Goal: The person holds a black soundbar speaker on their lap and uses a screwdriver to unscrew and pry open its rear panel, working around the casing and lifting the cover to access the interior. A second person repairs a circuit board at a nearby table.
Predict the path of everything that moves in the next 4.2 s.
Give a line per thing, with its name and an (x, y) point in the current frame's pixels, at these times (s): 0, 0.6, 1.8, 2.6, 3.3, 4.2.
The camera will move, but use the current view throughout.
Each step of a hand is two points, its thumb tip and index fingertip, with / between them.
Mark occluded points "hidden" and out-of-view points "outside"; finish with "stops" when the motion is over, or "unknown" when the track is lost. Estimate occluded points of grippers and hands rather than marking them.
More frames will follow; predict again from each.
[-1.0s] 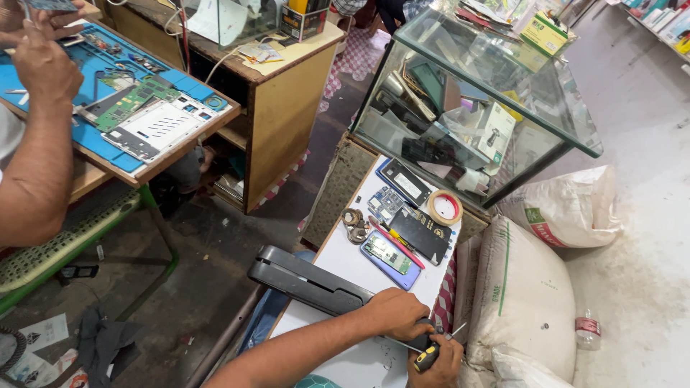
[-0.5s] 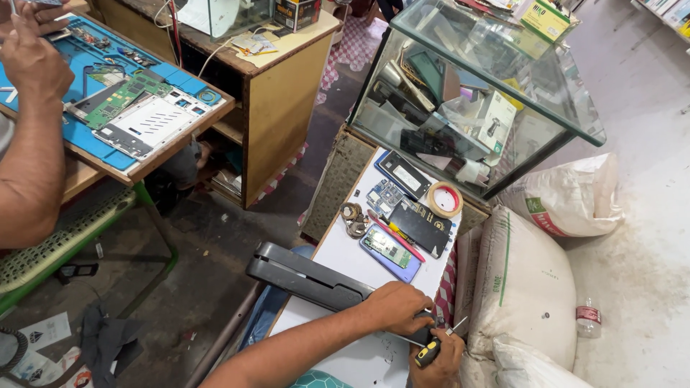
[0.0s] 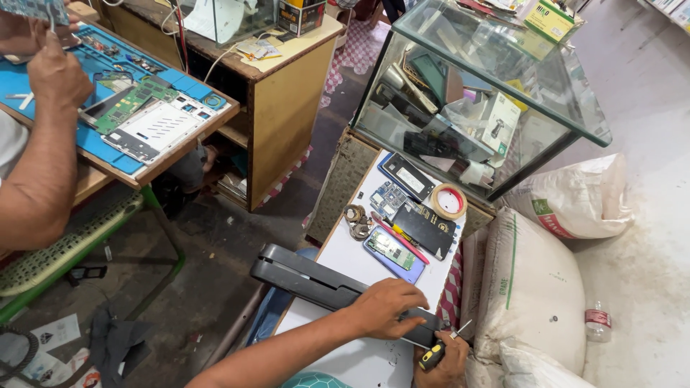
black soundbar speaker: (343, 295) (344, 294) (350, 298) (350, 301) (356, 303) (361, 303)
black and yellow screwdriver: (436, 352) (434, 351) (451, 352) (448, 345) (456, 349) (456, 352)
left hand: (420, 324)/(422, 310) (331, 274)/(322, 243) (282, 259)/(280, 258) (280, 262)/(280, 255) (288, 272)/(288, 244) (293, 273)/(294, 243)
right hand: (420, 344)/(441, 329) (421, 347)/(438, 329) (442, 322)/(448, 321) (422, 322)/(442, 321) (427, 326)/(450, 320) (437, 323)/(456, 322)

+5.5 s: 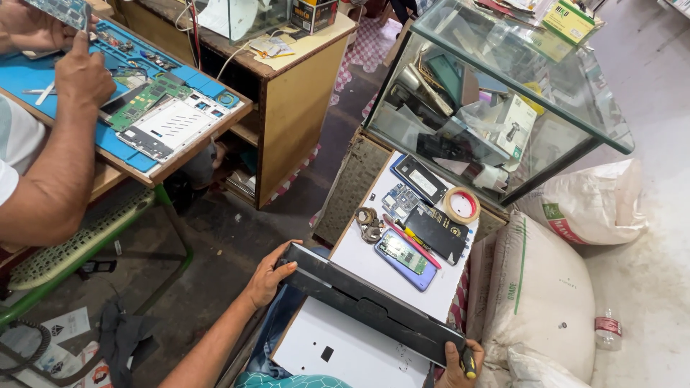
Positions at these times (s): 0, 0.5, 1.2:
black and yellow screwdriver: (468, 360) (469, 364) (478, 376)
left hand: (296, 265)/(302, 245) (302, 262)/(308, 242) (294, 303)/(305, 258)
right hand: (453, 332)/(466, 334) (455, 336)/(470, 338) (453, 356)/(478, 348)

